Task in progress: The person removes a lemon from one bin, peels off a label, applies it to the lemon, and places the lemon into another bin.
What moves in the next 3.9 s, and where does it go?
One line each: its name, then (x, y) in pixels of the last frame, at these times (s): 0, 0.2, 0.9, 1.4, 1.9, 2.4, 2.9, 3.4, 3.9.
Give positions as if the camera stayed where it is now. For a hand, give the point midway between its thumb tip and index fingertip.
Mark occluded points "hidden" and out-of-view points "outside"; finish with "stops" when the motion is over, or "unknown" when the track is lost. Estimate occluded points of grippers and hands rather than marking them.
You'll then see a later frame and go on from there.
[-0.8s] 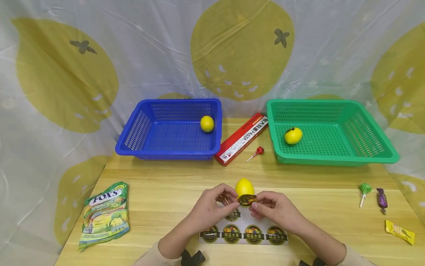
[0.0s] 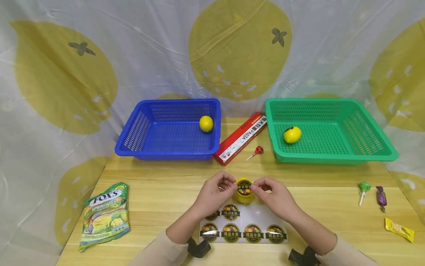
yellow lemon: (244, 191) (244, 191) (244, 191) (244, 190) (244, 169) (242, 163) (244, 168) (240, 166) (236, 169)
round black and gold sticker: (244, 188) (244, 186) (244, 189) (244, 189) (245, 172) (243, 170) (245, 172) (241, 172) (238, 176)
left hand: (232, 186) (232, 186) (231, 185) (231, 185) (231, 167) (238, 162) (239, 165) (237, 162) (234, 159)
right hand: (248, 189) (248, 188) (248, 189) (247, 189) (248, 172) (246, 163) (244, 165) (240, 164) (237, 166)

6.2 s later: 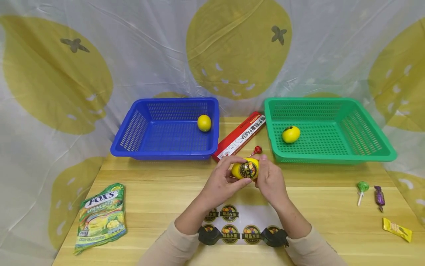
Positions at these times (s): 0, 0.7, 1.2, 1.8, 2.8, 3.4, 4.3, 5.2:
yellow lemon: (246, 169) (245, 173) (248, 176) (273, 155) (294, 142) (292, 145) stops
round black and gold sticker: (248, 170) (246, 173) (248, 174) (271, 153) (297, 142) (293, 141) (288, 141) (288, 141)
left hand: (244, 172) (242, 175) (244, 176) (265, 155) (288, 140) (274, 143) (206, 133) (204, 117)
right hand: (250, 159) (291, 163) (324, 151) (321, 151) (321, 152) (320, 152) (226, 155) (208, 140)

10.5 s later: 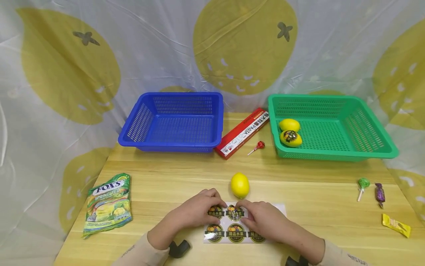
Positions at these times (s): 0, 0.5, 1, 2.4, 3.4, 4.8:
yellow lemon: (240, 185) (240, 185) (240, 185) (240, 185) (241, 181) (247, 160)
round black and gold sticker: (235, 213) (234, 212) (241, 190) (240, 181) (241, 179) (248, 164)
left hand: (219, 217) (219, 217) (226, 199) (226, 177) (228, 175) (241, 159)
right hand: (234, 214) (235, 212) (245, 195) (243, 180) (244, 179) (245, 152)

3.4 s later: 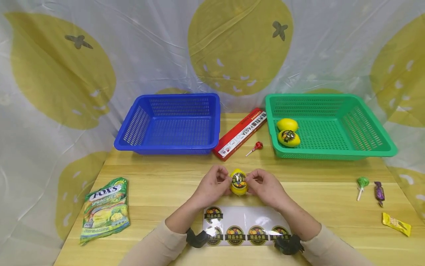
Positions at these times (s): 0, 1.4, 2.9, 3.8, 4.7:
yellow lemon: (239, 183) (244, 162) (238, 159) (244, 162) (255, 153)
round black and gold sticker: (239, 181) (246, 166) (239, 158) (245, 163) (257, 152)
left hand: (226, 177) (238, 161) (235, 163) (242, 164) (251, 159)
right hand: (242, 181) (243, 154) (242, 153) (249, 153) (319, 148)

